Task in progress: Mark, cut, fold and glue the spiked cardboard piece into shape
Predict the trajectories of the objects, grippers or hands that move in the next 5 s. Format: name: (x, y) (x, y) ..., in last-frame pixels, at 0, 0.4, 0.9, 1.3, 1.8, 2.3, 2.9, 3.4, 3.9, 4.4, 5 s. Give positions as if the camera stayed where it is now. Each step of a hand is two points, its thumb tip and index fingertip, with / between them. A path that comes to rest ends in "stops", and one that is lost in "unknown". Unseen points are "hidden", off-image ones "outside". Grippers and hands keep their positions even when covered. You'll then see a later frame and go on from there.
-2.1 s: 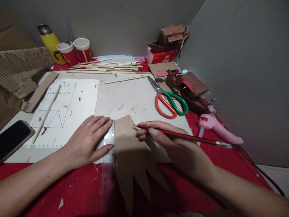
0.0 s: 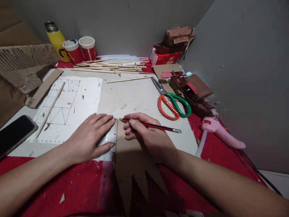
right hand: (127, 119)/(124, 119) (128, 117)/(125, 119) (128, 118)/(125, 119) (129, 118)/(126, 118) (129, 118)/(125, 118) (126, 121)/(126, 122) (128, 119)/(127, 121) (128, 119)/(128, 121) (126, 121)/(126, 124) (125, 121)/(126, 125) (125, 124)/(127, 128)

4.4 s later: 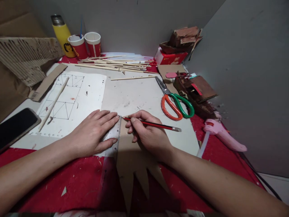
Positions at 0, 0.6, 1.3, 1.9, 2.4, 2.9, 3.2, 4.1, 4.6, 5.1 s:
red and black pencil: (151, 124) (152, 123) (150, 123) (149, 124) (148, 125) (168, 117) (165, 118) (148, 149) (173, 163) (151, 160)
clear plastic ruler: (112, 153) (112, 153) (112, 153) (112, 153) (112, 153) (109, 152) (108, 153) (105, 140) (137, 131) (121, 143)
right hand: (129, 118)/(129, 122) (128, 121)/(130, 125) (128, 128)/(132, 130) (129, 130)/(131, 133) (127, 133)/(130, 136) (144, 107)/(135, 111) (139, 111)/(132, 113) (127, 150)/(123, 119) (157, 156)/(146, 134) (142, 160)/(132, 142)

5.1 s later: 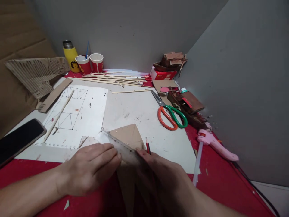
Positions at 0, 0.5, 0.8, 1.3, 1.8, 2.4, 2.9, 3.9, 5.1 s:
red and black pencil: (153, 169) (157, 166) (151, 164) (151, 160) (151, 160) (149, 159) (150, 159) stops
clear plastic ruler: (124, 152) (123, 154) (122, 153) (122, 157) (123, 158) (122, 158) (123, 158) stops
left hand: (111, 162)/(122, 158) (113, 162)/(118, 150) (109, 158)/(117, 146) (103, 158)/(115, 147) (106, 157)/(115, 147) (105, 157)/(114, 147) (103, 157)/(115, 147) (104, 157)/(115, 147) (107, 156)/(116, 146)
right hand: (144, 169)/(134, 152) (146, 161)/(140, 150) (144, 155)/(136, 141) (144, 154)/(136, 138) (151, 157)/(136, 140) (149, 157)/(133, 142) (150, 158)/(134, 141) (149, 156)/(134, 141) (148, 156)/(134, 140)

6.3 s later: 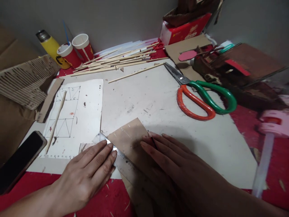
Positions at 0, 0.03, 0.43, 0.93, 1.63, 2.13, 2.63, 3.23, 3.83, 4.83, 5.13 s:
red and black pencil: (165, 168) (165, 168) (166, 179) (166, 178) (165, 177) (166, 176) (165, 178) (166, 176) (166, 178) (168, 185) (152, 173)
left hand: (107, 168)/(116, 155) (107, 168)/(116, 155) (107, 168)/(116, 155) (105, 169)/(115, 156) (107, 169)/(115, 155) (106, 169)/(116, 155) (105, 169)/(115, 155) (104, 174)/(116, 155) (104, 173)/(116, 154) (104, 167)/(115, 153) (107, 166)/(116, 153)
right hand: (163, 165)/(140, 146) (163, 164)/(140, 146) (158, 160)/(140, 145) (157, 161)/(140, 146) (158, 161)/(143, 146) (156, 161)/(142, 146) (156, 162)/(142, 146) (155, 163)/(141, 145) (156, 163)/(141, 146) (157, 166)/(133, 150) (118, 158)/(107, 149)

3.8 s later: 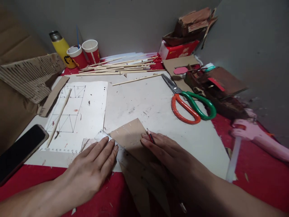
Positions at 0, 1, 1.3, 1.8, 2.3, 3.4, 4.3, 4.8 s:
red and black pencil: (163, 168) (164, 173) (155, 157) (135, 133) (134, 134) (142, 140) (149, 143) (150, 141)
left hand: (106, 166)/(118, 149) (106, 161)/(117, 149) (108, 160)/(117, 149) (111, 164)/(118, 148) stops
right hand: (154, 157)/(143, 139) (155, 159)/(137, 143) (126, 147)/(114, 140) (115, 134)/(112, 138) (115, 134)/(111, 140) (120, 139)/(120, 149) (127, 146)/(126, 154) (130, 147)/(131, 156)

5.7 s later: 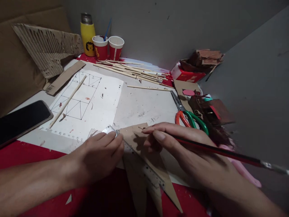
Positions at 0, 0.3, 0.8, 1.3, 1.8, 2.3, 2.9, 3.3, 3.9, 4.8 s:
red and black pencil: (205, 148) (234, 181) (181, 166) (191, 168) (194, 170) (206, 175) (187, 174) (185, 168) (181, 168) (179, 170)
clear plastic ruler: (135, 158) (138, 162) (139, 151) (114, 115) (109, 107) (126, 165) (141, 155) (135, 154) stops
spiked cardboard piece: (144, 163) (144, 163) (141, 152) (143, 155) (143, 157) stops
left hand: (116, 151)/(123, 143) (114, 150)/(121, 145) (108, 152)/(118, 148) (98, 118)/(100, 115) (98, 115)/(100, 110) (117, 141)/(119, 144) (121, 141)/(129, 132) (120, 168)/(131, 149) (121, 168)/(131, 147) (123, 167)/(131, 145)
right hand: (153, 133)/(144, 139) (175, 152)/(158, 151) (162, 156)/(160, 140) (169, 154)/(163, 141) (170, 154)/(162, 143) (179, 152)/(173, 142) (168, 160)/(163, 147) (171, 161)/(165, 147) (169, 165)/(163, 148) (169, 166)/(160, 150)

